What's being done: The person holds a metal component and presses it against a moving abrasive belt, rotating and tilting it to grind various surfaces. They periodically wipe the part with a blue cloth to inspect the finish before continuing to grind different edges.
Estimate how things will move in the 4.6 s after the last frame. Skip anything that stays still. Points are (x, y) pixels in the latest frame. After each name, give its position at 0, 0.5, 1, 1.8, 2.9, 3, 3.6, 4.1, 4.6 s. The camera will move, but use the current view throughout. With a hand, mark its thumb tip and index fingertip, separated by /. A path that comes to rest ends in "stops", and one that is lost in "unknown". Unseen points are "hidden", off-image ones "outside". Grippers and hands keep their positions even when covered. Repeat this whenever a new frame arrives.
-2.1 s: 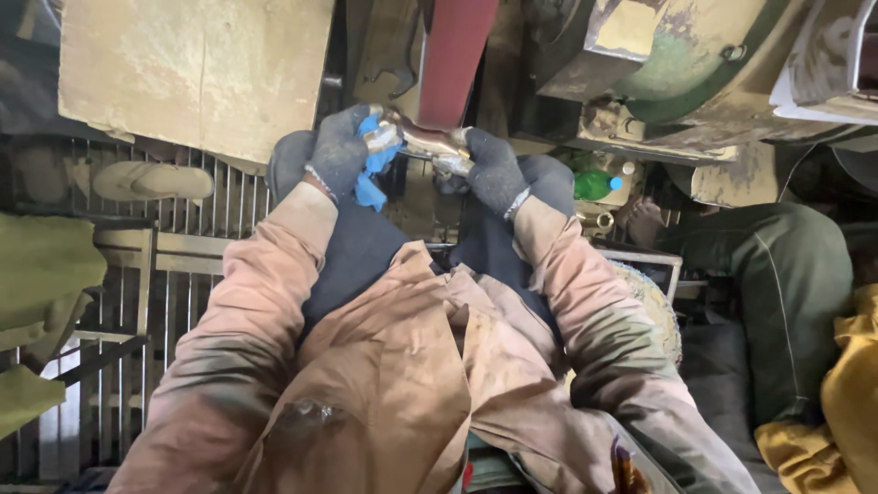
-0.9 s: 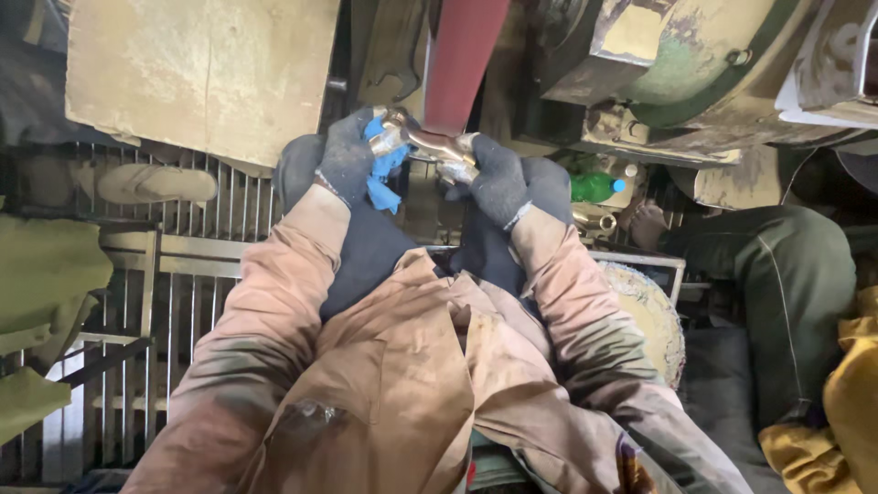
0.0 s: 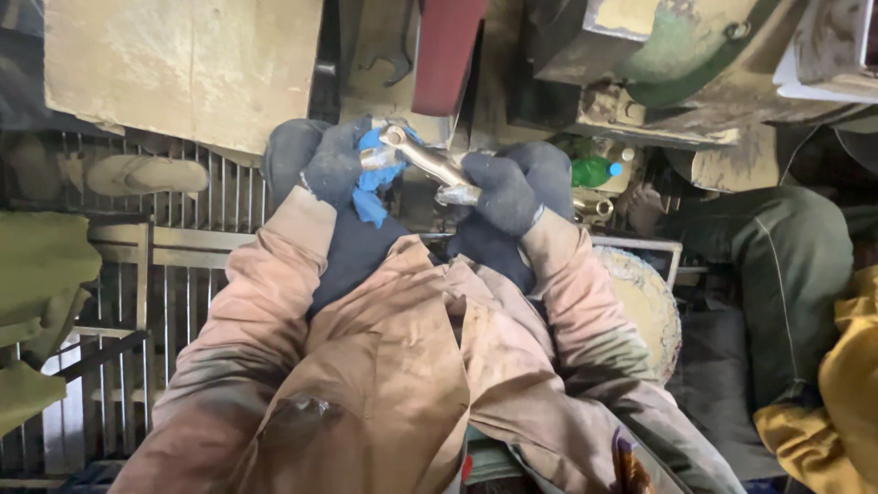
brass lever handle: (427, 159) (558, 204) (622, 328) hidden hidden hidden hidden hidden hidden
blue cloth: (375, 177) (395, 183) (405, 195) (399, 190) hidden hidden hidden hidden (324, 173)
left hand: (390, 150)/(399, 127) (416, 175)/(417, 161) (426, 187)/(420, 172) (419, 185)/(416, 162) (772, 445)/(828, 386) (811, 464)/(870, 404) outside (690, 414)/(744, 378) (362, 188)/(344, 162)
right hand: (443, 199)/(450, 181) (552, 241)/(569, 211) (603, 353)/(625, 350) (520, 181)/(529, 164) (499, 158)/(521, 157) (497, 156)/(518, 155) (493, 150)/(514, 147) (508, 168)/(526, 164) (509, 164)/(521, 158)

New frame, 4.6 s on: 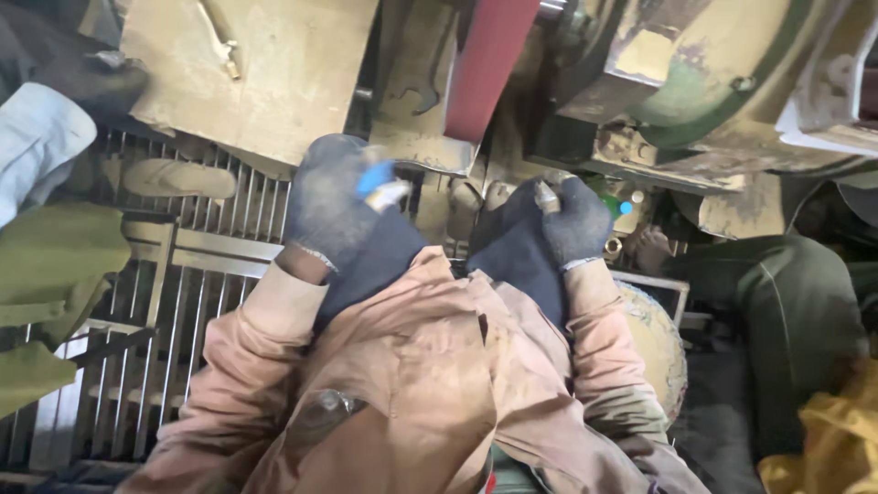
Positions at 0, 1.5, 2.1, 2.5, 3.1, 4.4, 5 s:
brass lever handle: (218, 40) outside (292, 125) (488, 253) (562, 251) (469, 188) (467, 192)
blue cloth: (375, 178) hidden (292, 193) (434, 265) (328, 217) (431, 197) (437, 191)
left hand: (407, 196)/(394, 170) outside (286, 175)/(302, 153) (452, 288)/(464, 247) (353, 228)/(324, 185) (455, 193)/(449, 177) (459, 191)/(460, 172)
right hand: (539, 187)/(551, 182) (529, 178)/(546, 180) (522, 191)/(530, 175) (483, 261)/(458, 228) (528, 256)/(508, 243) (460, 211)/(472, 193) (447, 222)/(463, 207)

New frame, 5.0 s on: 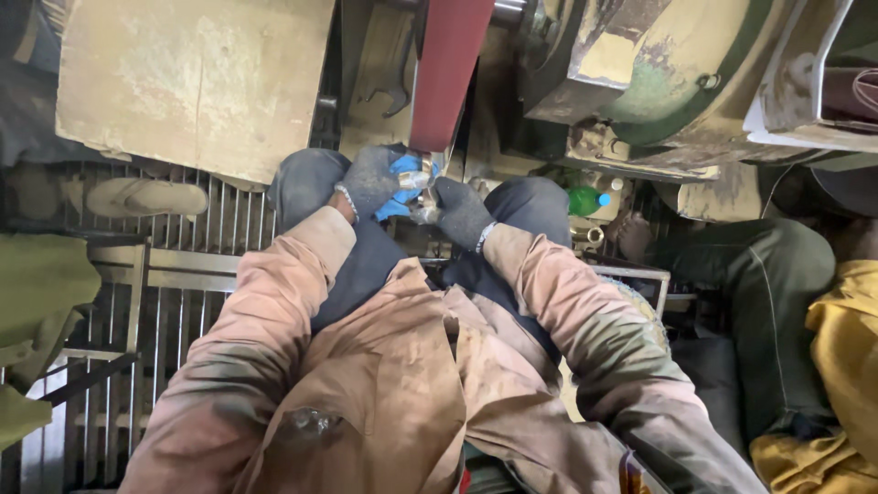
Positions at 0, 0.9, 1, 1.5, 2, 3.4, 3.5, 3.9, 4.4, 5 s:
brass lever handle: (429, 185) (436, 185) (437, 180) (441, 172) (440, 158) (430, 153) (430, 152) (429, 155) (429, 166) (417, 154)
blue cloth: (402, 187) (402, 190) (404, 185) (408, 189) (406, 186) (399, 185) (399, 184) (397, 187) (382, 193) (375, 169)
left hand: (424, 185)/(424, 166) (419, 158)/(420, 165) (423, 159)/(426, 166) (427, 158)/(427, 166) (425, 164)/(429, 163) (411, 161)/(419, 167) (413, 164)/(419, 168) (394, 165)/(410, 159) (400, 172)/(404, 163) (382, 140)/(384, 145)
right hand: (416, 217)/(431, 201) (433, 190)/(426, 197) (436, 196)/(436, 197) (443, 185)/(443, 189) (465, 168)/(461, 153) (450, 141)/(445, 147) (449, 145)/(444, 143) (450, 155)/(448, 147) (443, 181)/(440, 157) (429, 167)/(429, 169)

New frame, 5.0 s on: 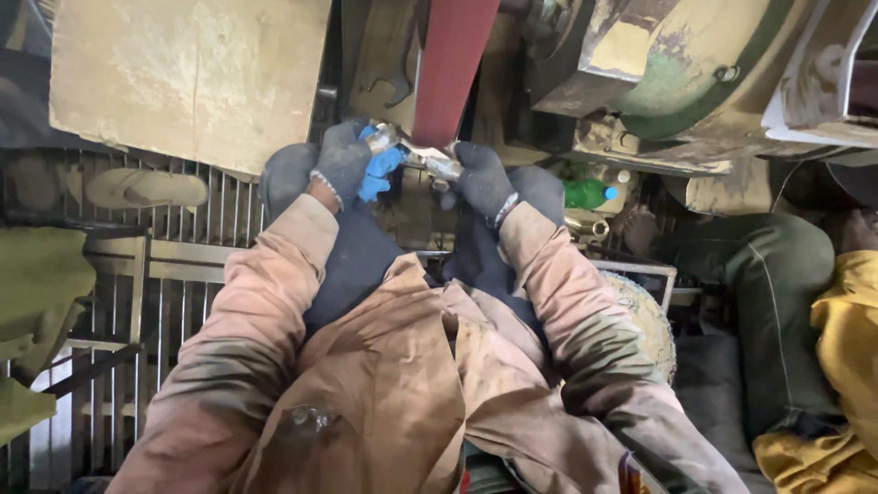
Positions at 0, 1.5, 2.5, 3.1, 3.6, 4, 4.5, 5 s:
brass lever handle: (423, 151) (418, 154) (525, 221) (569, 345) (568, 336) hidden hidden hidden
blue cloth: (379, 166) (378, 169) (394, 198) (404, 213) (400, 213) (353, 185) (295, 182) (344, 168)
left hand: (387, 136)/(388, 141) (390, 143)/(388, 137) (406, 183)/(413, 175) (422, 208)/(420, 187) (419, 204)/(415, 189) (371, 175)/(352, 153) (317, 203)/(285, 148) (359, 180)/(347, 151)
right hand: (435, 164)/(434, 166) (435, 170)/(434, 162) (537, 263)/(537, 229) (562, 378)/(571, 361) (583, 360)/(575, 373) (597, 261)/(592, 267) (507, 164)/(524, 167) (515, 150)/(526, 140)

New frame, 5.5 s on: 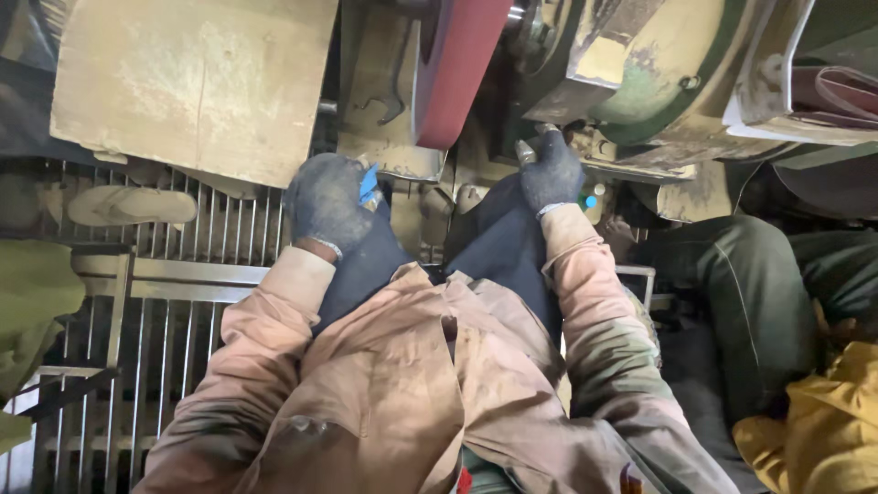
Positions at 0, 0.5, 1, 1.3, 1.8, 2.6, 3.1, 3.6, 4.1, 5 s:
brass lever handle: hidden hidden hidden (190, 58) (190, 58) (169, 33) (183, 68) (266, 158) (490, 239) (442, 218)
blue cloth: (368, 182) (362, 186) (368, 187) (359, 187) (344, 174) (151, 50) (175, 104) (253, 203) (336, 221) (410, 196)
left hand: (374, 196)/(364, 179) (367, 196)/(361, 171) (379, 193)/(368, 175) (371, 193)/(359, 184) (364, 183)/(351, 156) (176, 69)/(137, 41) (181, 82)/(157, 87) (300, 221)/(277, 201) (368, 237)/(365, 205) (424, 211)/(424, 179)
right hand: (521, 148)/(540, 128) (534, 141)/(554, 126) (527, 145)/(544, 132) (529, 151)/(541, 139) (525, 152)/(537, 142) (517, 145)/(528, 134) (515, 147)/(525, 134) (489, 186)/(495, 167) (448, 261)/(442, 231) (429, 242)/(444, 223)

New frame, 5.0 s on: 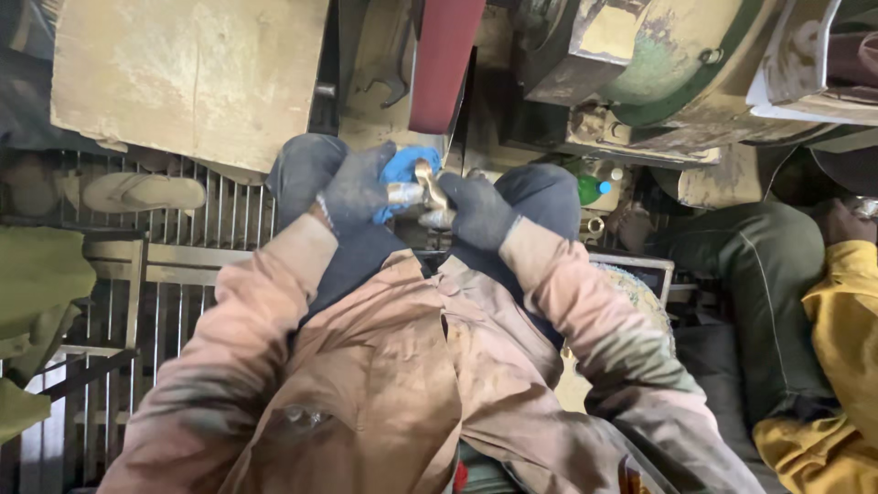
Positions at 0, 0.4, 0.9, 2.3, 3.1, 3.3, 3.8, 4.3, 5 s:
brass lever handle: (431, 189) (430, 156) (426, 170) (440, 141) (447, 127) (442, 129) (436, 125) (432, 128) (418, 138)
blue cloth: (405, 172) (399, 156) (404, 165) (408, 164) (408, 164) (408, 163) (401, 168) (400, 165) (371, 158)
left hand: (418, 187)/(420, 155) (422, 160)/(412, 145) (419, 158)/(423, 152) (419, 141)/(427, 142) (419, 147)/(425, 146) (417, 145)/(424, 144) (408, 149)/(417, 141) (417, 150)/(417, 154) (384, 137)/(386, 118)
right hand: (426, 220)/(442, 201) (424, 186)/(437, 160) (418, 199)/(407, 188) (448, 163)/(447, 173) (465, 144)/(466, 116) (467, 138)/(465, 125) (457, 139)/(452, 113) (455, 129)/(450, 122) (434, 161)/(433, 146)

